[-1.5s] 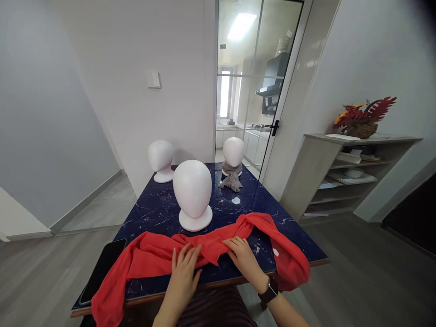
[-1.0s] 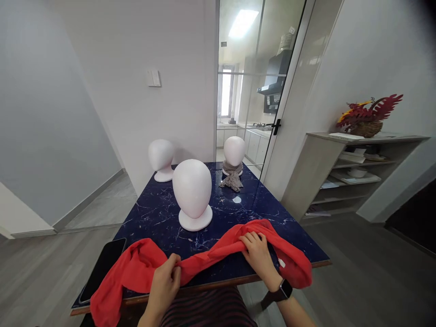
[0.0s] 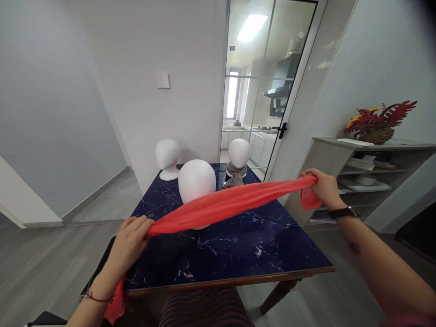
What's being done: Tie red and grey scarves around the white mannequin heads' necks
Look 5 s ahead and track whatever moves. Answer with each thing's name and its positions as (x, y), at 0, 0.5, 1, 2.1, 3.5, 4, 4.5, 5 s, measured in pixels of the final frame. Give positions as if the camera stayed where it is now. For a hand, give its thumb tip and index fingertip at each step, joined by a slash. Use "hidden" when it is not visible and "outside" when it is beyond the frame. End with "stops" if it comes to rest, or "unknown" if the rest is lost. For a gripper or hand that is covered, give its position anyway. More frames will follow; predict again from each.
long coral-red scarf: (218, 205) (202, 250) (201, 250) (219, 246) (215, 258) (212, 296) (208, 224) (219, 175)
left hand: (145, 232)/(155, 227) (166, 281)/(171, 273) (169, 258)/(177, 243) (183, 262)/(192, 256) (193, 294)/(201, 286) (164, 310)/outside (147, 255)/(155, 244) (161, 178)/(159, 173)
right hand: (305, 175)/(303, 173) (242, 255)/(235, 249) (232, 242)/(229, 232) (208, 253)/(201, 248) (236, 248)/(227, 240) (258, 295)/(257, 287) (258, 208)/(255, 209) (217, 166)/(216, 166)

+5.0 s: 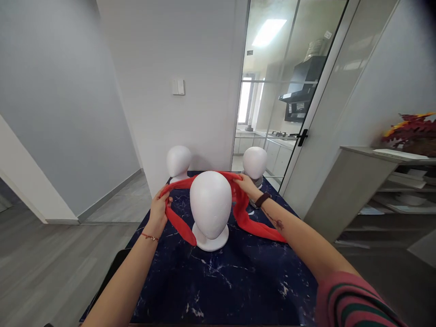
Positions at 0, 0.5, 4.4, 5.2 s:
long coral-red scarf: (235, 189) (238, 235) (200, 239) (203, 240)
left hand: (172, 190)/(170, 184) (205, 241)/(207, 249) (220, 248)/(220, 244) (216, 240)/(220, 242)
right hand: (232, 178)/(232, 177) (226, 232)/(222, 228) (238, 193)/(239, 195) (266, 217)/(259, 217)

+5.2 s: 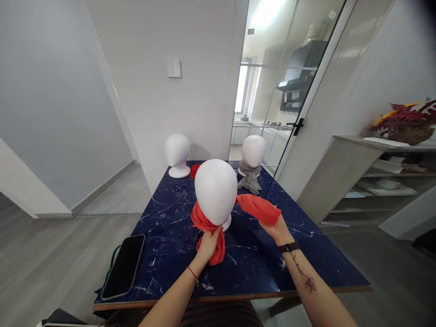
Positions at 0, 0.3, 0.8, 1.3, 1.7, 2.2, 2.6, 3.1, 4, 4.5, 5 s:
long coral-red scarf: (208, 225) (216, 232) (219, 235) (216, 242) (218, 237) (220, 238) (219, 236) (215, 234) (216, 239) (216, 239) (218, 236)
left hand: (221, 225)/(224, 227) (220, 224)/(222, 223) (222, 231)/(222, 235) (213, 242)/(217, 243) (224, 249)/(226, 246) (225, 247)/(225, 236) (219, 250)/(226, 238) (212, 244)/(208, 239) (220, 250)/(216, 237) (218, 242)/(215, 239) (221, 245)/(216, 239)
right hand: (268, 202)/(261, 202) (261, 249)/(246, 230) (208, 271)/(204, 261) (226, 255)/(225, 243) (221, 257)/(217, 246) (231, 241)/(226, 240) (228, 239)/(223, 236) (236, 240)/(230, 231) (222, 261)/(215, 258) (229, 255)/(224, 236) (237, 233)/(234, 241)

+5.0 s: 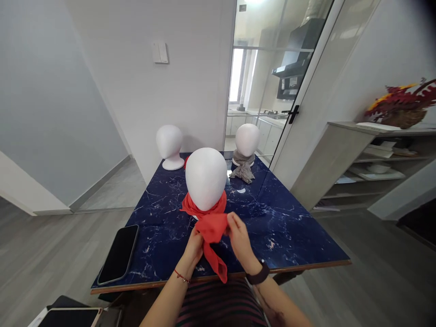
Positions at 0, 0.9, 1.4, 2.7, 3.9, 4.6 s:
right hand: (225, 218)/(222, 226) (213, 226)/(203, 218) (213, 219)/(207, 212) (216, 215)/(213, 206) (223, 213)/(219, 206) (221, 216)/(216, 211)

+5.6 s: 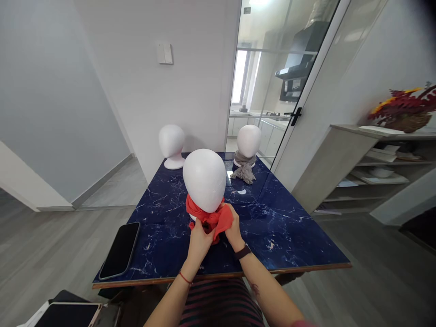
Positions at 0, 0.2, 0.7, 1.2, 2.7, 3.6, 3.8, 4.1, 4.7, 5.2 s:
long coral-red scarf: (211, 217) (212, 216) (211, 220) (212, 221) (208, 222) (210, 220) (210, 220) (212, 219) (284, 197) (277, 194)
white mannequin head: (204, 182) (204, 182) (204, 182) (204, 182) (204, 182) (202, 179) (202, 178) (205, 176) (288, 163) (274, 163)
left hand: (216, 226)/(208, 218) (210, 223)/(204, 215) (208, 214)/(214, 217) (210, 214)/(214, 213) (194, 209)/(189, 200) (187, 210)/(193, 208) (188, 210)/(192, 207) (187, 210)/(190, 204) (192, 210)/(195, 207) (194, 210)/(195, 208)
right hand: (219, 213)/(219, 207) (221, 212)/(219, 207) (217, 218)/(214, 212) (228, 246)/(214, 238) (217, 201)/(218, 193) (221, 201)/(218, 197) (220, 200)/(217, 197) (220, 200)/(216, 202) (287, 187)/(286, 189) (283, 181)/(280, 183)

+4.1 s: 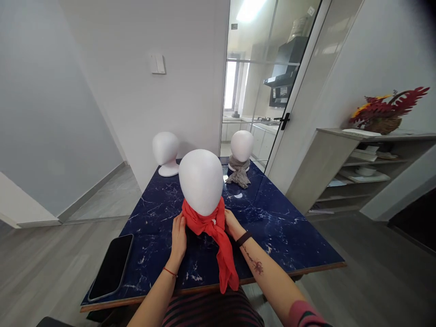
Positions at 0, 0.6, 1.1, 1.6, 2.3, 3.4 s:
long coral-red scarf: (209, 226) (279, 200) (272, 197) (267, 194) (260, 190) (260, 190)
white mannequin head: (201, 183) (280, 167) (267, 167) (264, 165) (260, 162) (260, 162)
left hand: (183, 219)/(186, 212) (189, 219)/(192, 215) (190, 219)/(192, 216) (192, 219)/(193, 216) (192, 219)/(195, 218) (193, 223)/(198, 229)
right hand: (217, 207)/(213, 209) (281, 190)/(280, 192) (277, 185)/(275, 186) unknown

